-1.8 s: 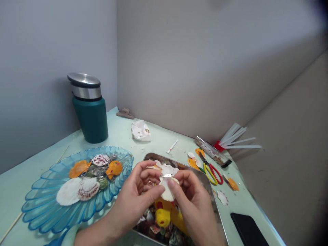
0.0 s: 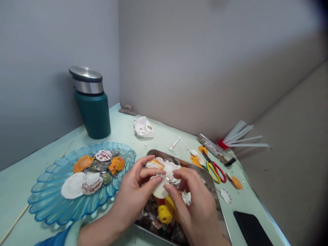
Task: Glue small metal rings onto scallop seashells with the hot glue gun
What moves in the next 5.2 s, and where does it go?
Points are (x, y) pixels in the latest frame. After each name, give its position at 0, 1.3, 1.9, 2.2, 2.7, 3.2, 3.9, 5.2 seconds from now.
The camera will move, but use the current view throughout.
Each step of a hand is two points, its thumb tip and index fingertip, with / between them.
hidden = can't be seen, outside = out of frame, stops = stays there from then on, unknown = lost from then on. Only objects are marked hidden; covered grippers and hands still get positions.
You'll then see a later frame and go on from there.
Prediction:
left hand: (161, 175)/(153, 159) (164, 180)/(169, 176) (162, 181)/(170, 177) (165, 181)/(171, 178) (165, 182)/(171, 174) stops
right hand: (172, 185)/(172, 178) (176, 183)/(170, 185) (175, 186)/(170, 188) (175, 184)/(172, 188) (177, 186)/(171, 185) (176, 184)/(170, 184) (174, 187)/(169, 184) (175, 187)/(170, 187)

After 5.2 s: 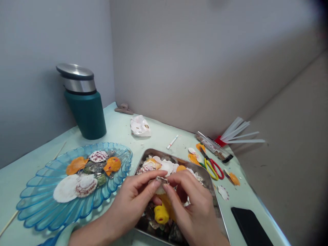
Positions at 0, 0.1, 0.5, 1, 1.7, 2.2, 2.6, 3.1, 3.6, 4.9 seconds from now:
white scallop shell: (161, 187) (161, 187) (161, 185) (161, 185) (162, 184) (163, 184) (163, 184) (151, 183) (136, 174) (162, 188)
small metal ring: (161, 179) (162, 179) (161, 180) (162, 179) (163, 180) (164, 181) (164, 181) (168, 181) (169, 179) (164, 180)
left hand: (161, 182)/(167, 175) (161, 181)/(168, 175) (159, 182)/(167, 174) (158, 181)/(167, 175) (159, 181)/(167, 175) (159, 184)/(169, 176) (159, 185)/(169, 176) (151, 169)/(161, 162) (146, 173)/(157, 160) (160, 187)/(163, 166)

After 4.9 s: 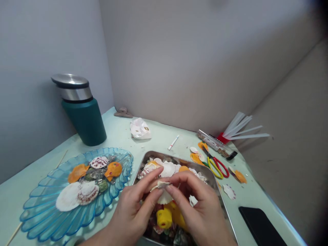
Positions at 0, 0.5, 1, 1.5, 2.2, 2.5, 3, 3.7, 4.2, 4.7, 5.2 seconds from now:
white scallop shell: (162, 192) (163, 193) (159, 194) (159, 195) (157, 195) (159, 194) (159, 191) (155, 187) (150, 182) (152, 178) (152, 176)
small metal ring: (163, 184) (162, 182) (160, 183) (160, 183) (160, 184) (160, 184) (160, 183) (155, 172) (152, 169) (150, 171) (149, 176)
yellow hot glue gun: (168, 215) (168, 215) (168, 215) (168, 215) (168, 215) (168, 215) (168, 215) (167, 213) (211, 182) (207, 183) (198, 183)
left hand: (160, 191)/(162, 169) (161, 184)/(164, 172) (157, 185)/(160, 165) (157, 186)/(160, 168) (158, 184)/(157, 165) (158, 186)/(163, 174) (159, 184)/(165, 174) (153, 171)/(158, 166) (151, 168)/(156, 162) (152, 169)/(157, 161) (156, 175)/(158, 162)
right hand: (172, 186)/(168, 187) (173, 189)/(166, 185) (170, 192)/(165, 187) (171, 191)/(164, 189) (170, 190)/(164, 185) (170, 190)/(163, 188) (170, 187)/(165, 185) (178, 223)/(179, 205) (211, 197)/(215, 211) (190, 198)/(182, 181) (184, 196)/(179, 182)

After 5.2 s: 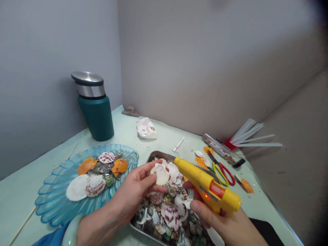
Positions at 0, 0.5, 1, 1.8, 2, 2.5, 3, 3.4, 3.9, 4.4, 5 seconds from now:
white scallop shell: (160, 175) (170, 188) (178, 186) (181, 196) stops
small metal ring: (155, 175) hidden hidden (162, 182) (162, 181) (160, 180) (160, 180) (160, 182) (160, 182) (161, 185) (161, 182)
yellow hot glue gun: (208, 187) (189, 191) (201, 187) (217, 188) (214, 190) (202, 197) (202, 198) (203, 197) (203, 199) (204, 197) (205, 200)
left hand: (162, 174)/(164, 162) (167, 184)/(170, 170) (173, 187)/(174, 174) (164, 179)/(163, 164) (164, 178)/(163, 163) (162, 176)/(162, 163) (162, 176)/(163, 164) (163, 180)/(163, 165) (163, 179)/(164, 165) (164, 183)/(164, 166) (163, 180)/(165, 164)
right hand: (191, 198)/(185, 184) (184, 197)/(181, 182) (192, 189)/(191, 180) (198, 197)/(191, 193) (200, 202)/(191, 197) (191, 212)/(188, 207) (190, 216)/(188, 207) (190, 214)/(187, 208) (191, 218)/(188, 209) (191, 215)/(187, 207) (193, 221)/(187, 210)

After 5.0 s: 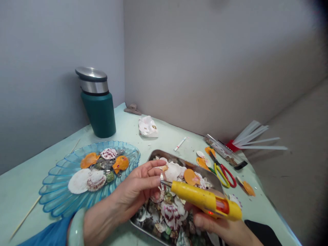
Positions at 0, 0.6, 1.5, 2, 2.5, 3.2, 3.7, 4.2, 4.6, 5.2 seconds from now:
white scallop shell: (182, 195) (182, 195) (182, 195) (182, 195) (182, 195) (182, 195) (182, 195) (182, 195) (184, 196) (180, 205)
small metal ring: (162, 180) (162, 182) (162, 183) (162, 184) (163, 186) (163, 187) (159, 177) (159, 176) (163, 180) (166, 186)
yellow hot glue gun: (206, 200) (206, 201) (206, 201) (207, 201) (206, 199) (207, 200) (215, 189) (173, 230) stops
left hand: (164, 178)/(166, 162) (165, 180)/(166, 163) (166, 181)/(166, 164) (165, 181)/(167, 165) (166, 184)/(167, 167) (166, 183)/(167, 165) (163, 174)/(161, 159) (163, 175)/(160, 158) (166, 179)/(163, 161) (168, 183)/(166, 165)
right hand: (193, 221)/(187, 210) (197, 222)/(189, 211) (197, 225)/(188, 213) (195, 223)/(189, 213) (195, 219)/(189, 210) (194, 218)/(189, 208) (200, 199)/(193, 193) (180, 242)/(175, 213) (186, 195)/(183, 196) (178, 187)/(178, 180)

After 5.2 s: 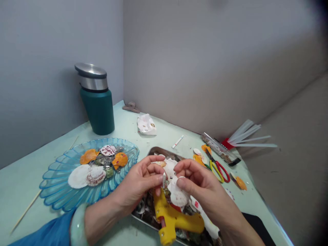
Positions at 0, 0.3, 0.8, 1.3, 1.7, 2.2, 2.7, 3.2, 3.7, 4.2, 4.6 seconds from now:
white scallop shell: (178, 192) (172, 194) (176, 194) (175, 195) (175, 196) (175, 197) (174, 194) (169, 179) (170, 177) (161, 183) (161, 185)
small metal ring: (164, 180) (165, 184) hidden hidden hidden hidden hidden hidden (173, 168) (166, 175) (166, 177)
left hand: (166, 176)/(165, 160) (168, 179)/(166, 163) (170, 185)/(168, 168) (173, 187)/(169, 169) (174, 189)/(170, 172) (176, 190)/(171, 172) (172, 186)/(170, 170) (165, 174)/(163, 160) (166, 173)/(161, 156) (165, 172)/(160, 156) (167, 176)/(162, 158)
right hand: (176, 180)/(176, 174) (175, 185)/(175, 177) (175, 186)/(176, 174) (173, 188)/(176, 176) (174, 188)/(175, 175) (175, 190)/(175, 176) (173, 185)/(175, 175) (170, 190)/(169, 173) (177, 175)/(167, 168) (166, 188)/(170, 193) (167, 189)/(176, 203)

